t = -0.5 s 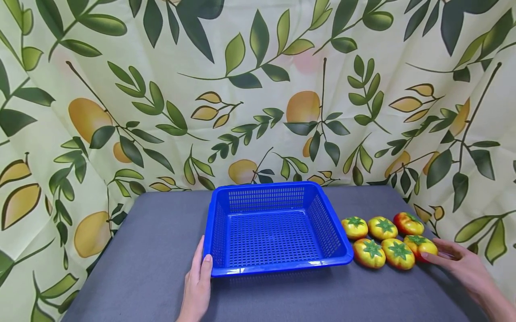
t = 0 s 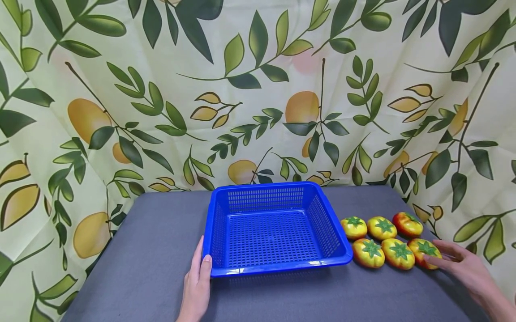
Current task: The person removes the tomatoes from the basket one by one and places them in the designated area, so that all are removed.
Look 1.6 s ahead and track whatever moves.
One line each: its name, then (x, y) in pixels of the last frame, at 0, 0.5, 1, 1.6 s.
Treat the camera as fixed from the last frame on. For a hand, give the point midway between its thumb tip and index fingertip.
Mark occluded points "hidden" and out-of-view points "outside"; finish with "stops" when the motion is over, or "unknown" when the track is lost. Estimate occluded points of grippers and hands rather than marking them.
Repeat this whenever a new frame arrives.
right hand: (435, 250) (437, 251) (431, 244) (401, 255)

